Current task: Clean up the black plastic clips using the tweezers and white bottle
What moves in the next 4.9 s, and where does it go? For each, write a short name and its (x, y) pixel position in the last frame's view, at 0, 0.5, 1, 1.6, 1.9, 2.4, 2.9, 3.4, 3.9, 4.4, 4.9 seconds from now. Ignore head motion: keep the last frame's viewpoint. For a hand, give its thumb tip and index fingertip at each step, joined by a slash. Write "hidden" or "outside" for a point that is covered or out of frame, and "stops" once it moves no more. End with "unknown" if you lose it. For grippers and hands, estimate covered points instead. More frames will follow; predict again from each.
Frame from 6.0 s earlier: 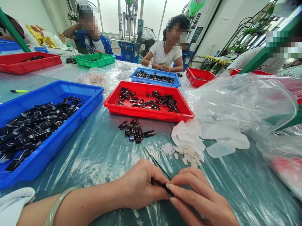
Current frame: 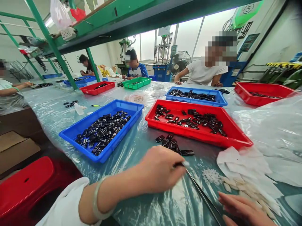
translucent white squeeze bottle: outside outside outside outside outside outside outside outside (263, 213) (261, 220) (262, 224)
black plastic clip: (178, 164) (115, 130) hidden hidden hidden hidden hidden hidden hidden hidden hidden
black plastic clip: (160, 138) (160, 138) (169, 150) (189, 175) (216, 216) (218, 218) (211, 194) (212, 198) (222, 221) outside outside
left hand: (181, 165)/(179, 174) (119, 131)/(118, 128) (167, 141)/(165, 135) (202, 171)/(193, 166) (228, 201)/(223, 205) (236, 207)/(222, 216) (232, 208)/(220, 214) (232, 211)/(221, 213) outside outside outside

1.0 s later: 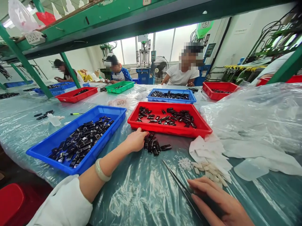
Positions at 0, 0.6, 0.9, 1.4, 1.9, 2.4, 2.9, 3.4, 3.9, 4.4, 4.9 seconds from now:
translucent white squeeze bottle: (252, 169) (252, 169) (252, 169) (252, 169) (252, 169) (252, 165) (213, 183) (211, 188) (211, 190) (212, 194) (211, 194)
black plastic clip: (150, 148) (164, 167) (185, 197) (186, 198) (181, 179) (182, 182) (190, 199) (191, 203) (191, 205) (191, 206) (191, 208)
left hand: (148, 140)/(147, 135) (173, 161)/(167, 158) (191, 181)/(189, 185) (196, 184)/(189, 195) (194, 185)/(188, 194) (194, 188)/(189, 193) (197, 213)/(195, 214) (198, 216)/(196, 223) (198, 216)/(191, 221) (198, 216)/(189, 220) (198, 220)/(185, 220)
right hand: (194, 194)/(188, 184) (191, 194)/(184, 185) (188, 208)/(190, 213) (189, 204)/(198, 218) (220, 176)/(224, 167) (237, 160)/(236, 157) (225, 181)/(208, 167) (227, 183)/(205, 177) (226, 184)/(204, 180) (228, 188)/(206, 182) (227, 193)/(205, 185)

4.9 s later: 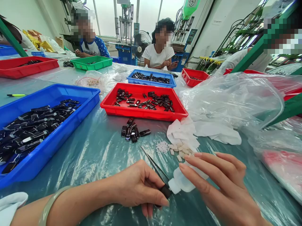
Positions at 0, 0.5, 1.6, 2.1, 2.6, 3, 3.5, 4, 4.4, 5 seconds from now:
translucent white squeeze bottle: (186, 178) (185, 176) (205, 146) (212, 143) (210, 145) stops
black plastic clip: (165, 191) (166, 192) (163, 192) (161, 184) (161, 182) (161, 191) (161, 192) (162, 188) (161, 188) (159, 187)
left hand: (171, 203)/(159, 205) (173, 204)/(160, 207) (169, 208)/(173, 196) (168, 168)/(165, 194) (170, 191)/(167, 195) (168, 203)/(171, 192) (167, 205)/(173, 197) (167, 201)/(170, 198) (165, 197)/(171, 198) (166, 199)/(172, 202)
right hand: (199, 173)/(180, 169) (199, 172)/(180, 167) (193, 148)/(195, 142) (203, 142)/(201, 141) (210, 138)/(220, 127) (192, 155)/(190, 157) (181, 156)/(180, 161) (178, 166)/(178, 167) (170, 189)/(165, 193) (173, 191)/(164, 194)

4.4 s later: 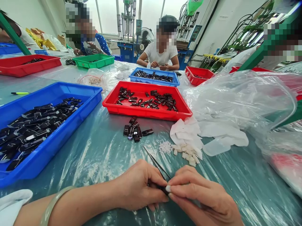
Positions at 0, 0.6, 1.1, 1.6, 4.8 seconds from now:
left hand: (169, 199)/(175, 200) (170, 202)/(176, 204) (171, 200)/(173, 206) (169, 200)/(167, 205) (169, 195)/(171, 204)
right hand: (174, 192)/(170, 196) (178, 194)/(168, 196) (176, 195)/(167, 198) (170, 158)/(163, 156) unknown

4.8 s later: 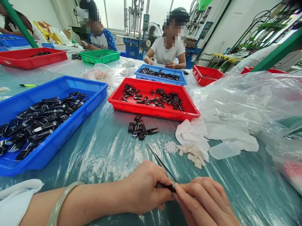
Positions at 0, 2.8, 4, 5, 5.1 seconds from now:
translucent white squeeze bottle: (224, 151) (224, 151) (224, 151) (234, 147) (235, 151)
black plastic clip: (131, 127) (130, 127) (163, 182) (164, 181) (164, 184)
left hand: (175, 196)/(176, 205) (133, 126)/(131, 120) (170, 177)/(165, 169) (177, 182)/(164, 170) (179, 190)/(165, 175)

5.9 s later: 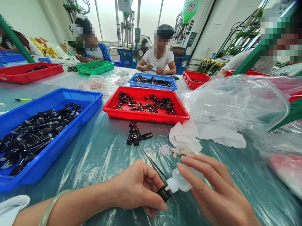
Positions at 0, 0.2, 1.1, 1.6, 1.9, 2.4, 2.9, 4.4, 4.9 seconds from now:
translucent white squeeze bottle: (183, 179) (182, 180) (183, 183) (183, 184) (183, 184) (182, 183) (181, 182) (214, 146) (216, 147)
black plastic clip: (163, 195) (164, 195) (164, 196) (163, 196) (163, 196) (164, 198) (164, 201) (159, 174) (160, 181)
left hand: (176, 212)/(165, 197) (177, 214)/(166, 201) (174, 212)/(167, 203) (171, 214)/(166, 203) (169, 215)/(166, 203) (174, 216)/(167, 207) (173, 221)/(167, 211) (167, 187)/(161, 176) (163, 194)/(164, 183)
right hand: (195, 175)/(178, 168) (195, 176)/(177, 169) (196, 179)/(179, 174) (198, 184)/(179, 177) (198, 190)/(177, 176) (197, 196)/(176, 177) (196, 191)/(177, 176) (207, 143)/(204, 144) unknown

